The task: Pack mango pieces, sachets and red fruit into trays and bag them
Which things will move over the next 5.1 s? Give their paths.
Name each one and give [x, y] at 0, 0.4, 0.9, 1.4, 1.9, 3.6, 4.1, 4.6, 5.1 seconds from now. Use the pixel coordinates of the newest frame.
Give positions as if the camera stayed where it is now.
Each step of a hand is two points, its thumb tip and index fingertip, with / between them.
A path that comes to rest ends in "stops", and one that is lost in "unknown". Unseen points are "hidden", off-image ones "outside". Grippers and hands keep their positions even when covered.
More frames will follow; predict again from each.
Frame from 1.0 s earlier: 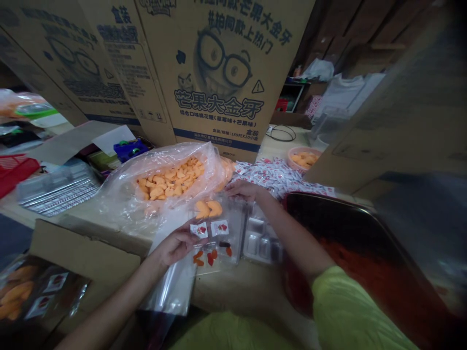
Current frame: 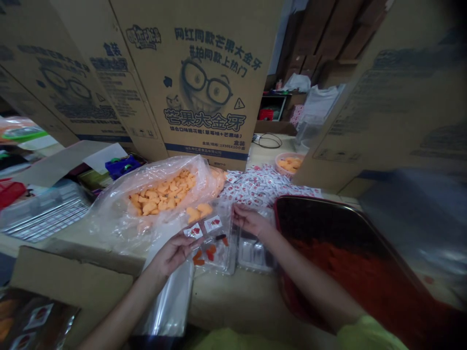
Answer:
clear plastic compartment tray: [207, 234] [207, 235] [208, 236] [210, 237] [210, 239] [234, 238] [236, 237] [235, 226] [209, 182]
clear plastic tray lid: [211, 233] [211, 235] [211, 236] [212, 237] [212, 239] [234, 238] [236, 237] [235, 226] [209, 182]
clear plastic packaging bag: hidden hidden hidden hidden hidden [166, 275] [166, 275] [162, 279] [158, 291]
left hand: [194, 241]/[196, 225] [193, 242]/[197, 223] [194, 242]/[198, 224] [199, 245]/[202, 225] [197, 247]/[199, 229] [160, 228]/[160, 222] [158, 235]/[155, 234] [161, 231]/[158, 238] [178, 243]/[170, 230]
right hand: [235, 208]/[233, 206] [233, 208]/[233, 207] [234, 209]/[233, 206] [234, 208]/[233, 210] [241, 195]/[227, 205] [238, 219]/[232, 220] [241, 220]/[236, 219] [245, 209]/[241, 207] [230, 174]/[223, 172]

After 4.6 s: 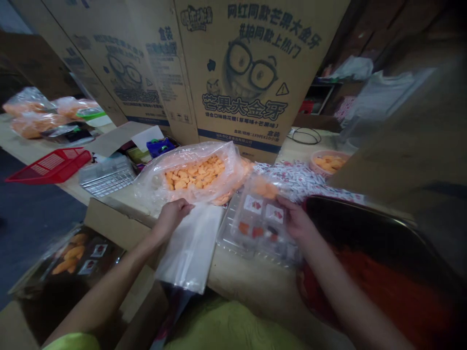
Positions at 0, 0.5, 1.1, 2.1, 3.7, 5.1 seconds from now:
clear plastic compartment tray: [261, 214] [243, 166] [237, 178] [232, 181] [228, 185] [209, 202]
clear plastic tray lid: [261, 214] [243, 166] [237, 178] [232, 181] [228, 185] [209, 202]
clear plastic packaging bag: [190, 245] [190, 251] [189, 248] [189, 248] [192, 242] [199, 232]
left hand: [192, 205]/[189, 211] [211, 215]/[203, 204] [202, 199]/[194, 199] [205, 201]/[200, 188] [205, 198]/[203, 187] [196, 187]/[201, 191]
right hand: [274, 199]/[270, 196] [266, 161]/[259, 158] [254, 172]/[255, 168] [248, 171]/[249, 168] [240, 173]/[243, 171] unknown

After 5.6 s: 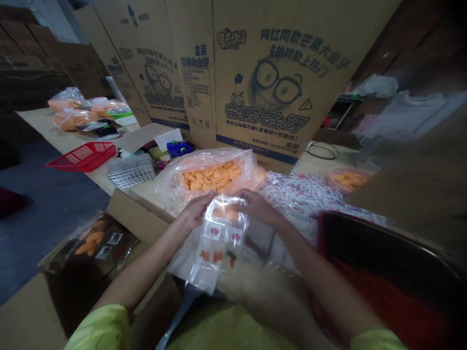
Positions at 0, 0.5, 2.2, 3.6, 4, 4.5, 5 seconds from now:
clear plastic compartment tray: [222, 236] [204, 236] hidden [126, 253] stops
clear plastic tray lid: [222, 236] [194, 237] hidden hidden hidden hidden hidden
clear plastic packaging bag: [217, 247] [201, 245] hidden [126, 253] stops
clear plastic compartment tray: hidden hidden [294, 244] [299, 240] [254, 222] [209, 227] [204, 226]
left hand: [215, 193]/[219, 198] [173, 188]/[179, 197] [183, 207]/[185, 200] [223, 226]/[227, 224] [254, 228]/[254, 215] [196, 226]/[199, 217] [197, 221]/[197, 212]
right hand: [233, 206]/[233, 198] [232, 196]/[236, 178] [297, 215]/[296, 216] [300, 212]/[303, 205] [260, 198]/[261, 192] [215, 186]/[209, 185] [208, 183]/[212, 179]

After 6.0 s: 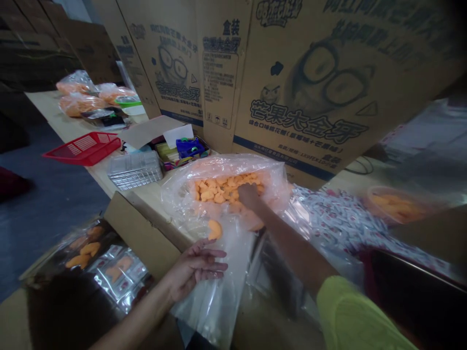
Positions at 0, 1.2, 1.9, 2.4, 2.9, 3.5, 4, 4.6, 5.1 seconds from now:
clear plastic compartment tray: [217, 255] [297, 294] [320, 264] [334, 263] [343, 276] [365, 300] [378, 310] [380, 323] [368, 314]
orange mango piece: [215, 229] [305, 263] [331, 241] [340, 240] [349, 252] [362, 267] [370, 275] [377, 291] [364, 281]
orange mango piece: hidden [326, 271] [348, 246] [355, 242] [366, 254] [381, 271] [395, 286] [402, 302] [387, 291]
white sachet with red print: hidden hidden hidden [360, 259] [361, 277] [363, 296] [369, 301] [375, 316] [361, 306]
white sachet with red print: hidden hidden hidden [367, 264] [380, 283] [400, 312] [412, 319] [416, 338] [401, 323]
left hand: [215, 262]/[215, 243] [303, 309]/[304, 280] [338, 287]/[331, 256] [350, 288]/[342, 255] [353, 303]/[354, 271] [364, 323]/[365, 283] [373, 328]/[369, 288] [374, 341]/[377, 305] [362, 331]/[362, 293]

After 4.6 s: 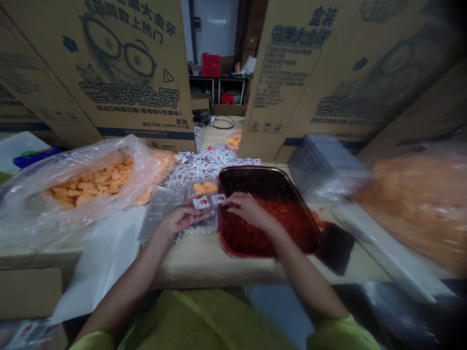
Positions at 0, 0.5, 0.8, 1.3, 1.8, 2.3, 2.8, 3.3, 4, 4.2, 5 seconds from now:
clear plastic compartment tray: [209, 204] [206, 204] [208, 205] [209, 207] [207, 207] [209, 207] [212, 208] [206, 206] [201, 208] [192, 212] [160, 235]
orange mango piece: [199, 189] [195, 188] [196, 189] [197, 190] [196, 190] [197, 191] [201, 192] [195, 190] [189, 193] [179, 196] [146, 219]
orange mango piece: [210, 187] [206, 186] [207, 187] [209, 188] [208, 188] [209, 189] [212, 191] [206, 188] [200, 190] [192, 193] [160, 213]
white sachet with red print: [201, 202] [197, 202] [199, 203] [200, 205] [198, 205] [199, 206] [203, 207] [197, 204] [191, 208] [183, 212] [149, 238]
white sachet with red print: [218, 199] [215, 198] [216, 200] [218, 201] [216, 201] [218, 202] [221, 203] [215, 200] [209, 202] [201, 205] [170, 228]
dark dried fruit piece: hidden hidden hidden hidden hidden hidden hidden hidden [219, 215] [208, 220] [177, 243]
red dried fruit piece: hidden hidden hidden [231, 220] [212, 220] [213, 221] [217, 223] [211, 220] [206, 224] [198, 227] [164, 254]
red dried fruit piece: hidden hidden hidden hidden hidden hidden [223, 224] [201, 227] [194, 230] [185, 236] [150, 266]
clear plastic tray lid: [161, 210] [161, 210] [161, 210] [161, 210] [161, 210] [161, 210] [161, 210] [161, 210] [161, 210] [161, 210] [156, 201]
left hand: [200, 214]/[205, 196] [196, 214]/[200, 195] [199, 215]/[202, 195] [199, 218]/[203, 196] [198, 218]/[202, 196] [199, 218]/[202, 198] [202, 219]/[206, 199] [197, 217]/[200, 197] [190, 220]/[195, 199] [180, 226]/[185, 203] [145, 255]/[150, 228]
right hand: [230, 207]/[224, 203] [249, 229]/[245, 221] [243, 226]/[240, 222] [235, 222]/[231, 222] [252, 224]/[247, 225] [250, 245]/[243, 243] [228, 227]/[224, 225] [248, 232]/[245, 233] [229, 221]/[224, 220] [217, 217]/[212, 214] [170, 184]/[158, 172]

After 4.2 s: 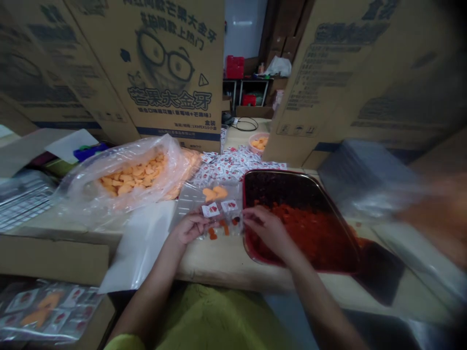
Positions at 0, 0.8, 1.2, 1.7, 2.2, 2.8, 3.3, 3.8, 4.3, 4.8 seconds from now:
clear plastic compartment tray: [220, 211] [190, 230] [186, 230] [183, 230] [190, 236] [195, 234] [192, 233] [192, 235] [192, 235] [190, 231]
orange mango piece: [209, 194] [178, 213] [177, 213] [174, 213] [178, 215] [181, 214] [178, 214] stops
orange mango piece: [220, 193] [190, 209] [188, 209] [186, 209] [190, 211] [194, 210] [190, 211] [191, 211] [190, 211] [188, 208]
white sachet with red print: [211, 210] [180, 231] stops
white sachet with red print: [229, 205] [199, 224] [196, 223] [195, 222] [198, 229] [204, 228] [201, 227] [201, 229] [202, 228] [198, 224]
dark dried fruit piece: [236, 221] [206, 240] [204, 242] [202, 245] [200, 248] [206, 249] [203, 249] [203, 249] [203, 247] [204, 241]
red dried fruit piece: [225, 227] [194, 249] [191, 253] [190, 254] [188, 255] [190, 256] [187, 257] [190, 257] [190, 255] [193, 250]
red dried fruit piece: [212, 233] [182, 258] [176, 258] [176, 258] [176, 263] [177, 263] [174, 263] [177, 264] [177, 262] [181, 259]
clear plastic tray lid: [188, 202] [188, 198] [183, 240] [183, 241] [191, 239] [195, 236] [193, 235] [193, 237] [194, 237] [191, 229]
left hand: [208, 223]/[213, 202] [177, 247]/[181, 222] [173, 234]/[180, 225] [173, 229]/[181, 223] [180, 236]/[182, 227] [182, 240]/[184, 230] unknown
right hand: [247, 219]/[241, 216] [198, 182]/[188, 171] [197, 251]/[175, 244] [193, 255]/[180, 251] [209, 213]/[210, 215] [211, 219]/[210, 218] [211, 217]/[211, 218] [211, 217]/[211, 217] [209, 225]/[210, 209] [218, 200]/[223, 188]

